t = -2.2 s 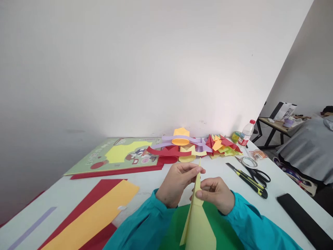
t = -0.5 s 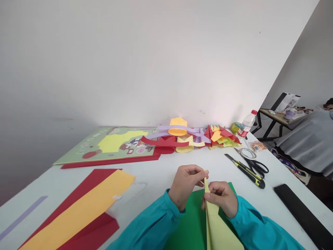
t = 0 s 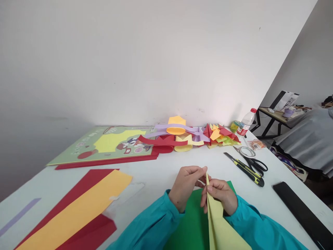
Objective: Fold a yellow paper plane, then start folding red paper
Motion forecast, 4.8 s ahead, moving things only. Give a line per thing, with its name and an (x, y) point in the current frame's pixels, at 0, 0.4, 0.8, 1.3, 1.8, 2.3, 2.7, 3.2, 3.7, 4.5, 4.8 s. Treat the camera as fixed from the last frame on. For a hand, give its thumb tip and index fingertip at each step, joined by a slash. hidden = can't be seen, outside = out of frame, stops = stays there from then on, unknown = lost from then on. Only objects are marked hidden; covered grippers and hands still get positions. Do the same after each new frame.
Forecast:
yellow paper plane: (216, 219) (222, 219) (223, 220) (224, 222) (223, 223) (222, 223) (222, 224) (221, 224) (220, 223) (220, 224) (220, 221)
left hand: (210, 166)/(210, 179) (214, 172)/(216, 178) (211, 169)/(215, 175) (211, 171)/(211, 176) (209, 171)/(212, 177) (209, 172)/(211, 178) (209, 174)/(209, 178) (208, 174)/(208, 177) (205, 168)/(209, 176) (209, 174)/(212, 178) (207, 171)/(212, 177)
right hand: (208, 186)/(204, 195) (215, 183)/(211, 192) (217, 184)/(214, 193) (217, 188)/(213, 197) (216, 188)/(212, 198) (215, 188)/(212, 199) (214, 189)/(211, 200) (213, 189)/(211, 200) (213, 189)/(210, 201) (212, 188)/(210, 199) (213, 187)/(210, 197)

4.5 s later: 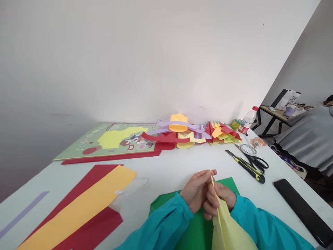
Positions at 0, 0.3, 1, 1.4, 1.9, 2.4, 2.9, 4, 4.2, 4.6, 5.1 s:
yellow paper plane: (223, 218) (222, 215) (215, 215) (216, 215) (216, 213) (217, 214) (216, 215) (214, 217) (213, 218) (216, 219) (216, 216)
left hand: (212, 170)/(215, 174) (210, 168)/(214, 173) (214, 177)/(210, 177) (216, 175)/(207, 179) (214, 170)/(206, 177) (209, 167)/(208, 172) (202, 163)/(201, 167) (209, 175)/(206, 178) (212, 178)/(208, 182) stops
right hand: (215, 183)/(213, 194) (215, 183)/(212, 193) (207, 181)/(204, 189) (207, 181)/(203, 186) (207, 181)/(203, 186) (207, 181)/(201, 186) (205, 184)/(200, 190) (208, 182)/(201, 189) (209, 183)/(205, 189) stops

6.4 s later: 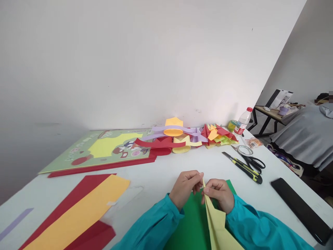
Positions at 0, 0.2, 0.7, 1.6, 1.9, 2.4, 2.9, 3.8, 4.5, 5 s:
yellow paper plane: (215, 222) (219, 218) (218, 219) (219, 221) (219, 219) (220, 215) (219, 212) (218, 210) (218, 202) (219, 205)
left hand: (206, 173)/(202, 187) (206, 173)/(205, 182) (209, 179)/(206, 181) (211, 180)/(204, 187) (208, 175)/(201, 182) (209, 179)/(200, 189) (204, 175)/(197, 184) (207, 180)/(201, 196) (212, 177)/(204, 196) (211, 178)/(204, 195)

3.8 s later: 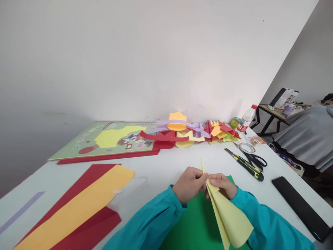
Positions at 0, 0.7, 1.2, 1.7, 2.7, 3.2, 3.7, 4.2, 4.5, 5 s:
yellow paper plane: (220, 202) (220, 195) (221, 198) (220, 198) (219, 198) (220, 196) (219, 197) (219, 196) stops
left hand: (210, 173)/(203, 188) (215, 171)/(206, 189) (214, 171)/(207, 188) (214, 171)/(207, 188) (217, 173)/(206, 188) (216, 173)/(206, 188) (216, 171)/(206, 186) (217, 174)/(207, 189) (215, 173)/(206, 188) (219, 176)/(206, 189)
right hand: (210, 180)/(206, 188) (211, 178)/(207, 189) (212, 181)/(208, 188) (212, 180)/(208, 188) (211, 179)/(208, 185) (213, 178)/(209, 186) (211, 181)/(208, 186) (211, 178)/(209, 185) (212, 177)/(210, 188) (212, 176)/(211, 181)

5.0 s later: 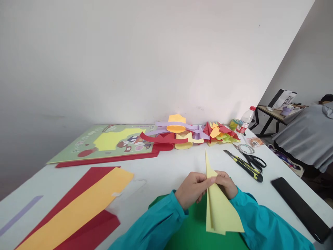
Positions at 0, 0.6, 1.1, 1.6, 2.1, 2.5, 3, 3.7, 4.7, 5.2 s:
yellow paper plane: (217, 196) (216, 194) (216, 192) (220, 185) (216, 189) (217, 188) (218, 184) (219, 181) (216, 188) (216, 186)
left hand: (218, 178)/(205, 190) (217, 181)/(205, 192) (219, 184)/(206, 196) (222, 188)/(209, 201) (219, 181)/(206, 193) (216, 186)/(206, 197) (213, 190)/(208, 198) (205, 192)/(204, 197) (212, 183)/(209, 189) (212, 188)/(209, 193)
right hand: (211, 178)/(210, 183) (211, 176)/(211, 181) (212, 174)/(212, 179) (216, 167)/(214, 171) (214, 170)/(214, 175) (215, 169)/(214, 173) (217, 165)/(216, 169) (219, 164)/(217, 167) (214, 170)/(218, 178) (214, 169)/(217, 176)

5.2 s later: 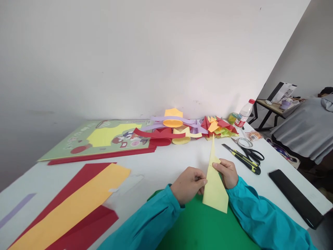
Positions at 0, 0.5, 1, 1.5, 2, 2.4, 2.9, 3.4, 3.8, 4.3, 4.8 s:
yellow paper plane: (214, 181) (216, 177) (218, 172) (220, 184) (228, 182) (212, 172) (215, 177) (214, 185) (207, 170) (202, 171) (203, 176)
left hand: (209, 182)/(207, 187) (207, 190)/(208, 190) (208, 197)/(209, 191) (207, 197)/(214, 173) (208, 175)/(213, 178) (211, 178)/(206, 183) (212, 187)/(210, 196) (213, 184)/(212, 194) (203, 175)/(203, 184) (195, 175)/(196, 180) (199, 177)/(200, 181)
right hand: (212, 164)/(215, 171) (215, 160)/(216, 166) (219, 155)/(218, 158) (214, 161)/(216, 170) (214, 172)/(216, 186) (211, 179)/(206, 173) (212, 167)/(212, 168) (211, 169)/(209, 170) (223, 155)/(219, 151) (207, 177)/(203, 175) (210, 177)/(204, 178)

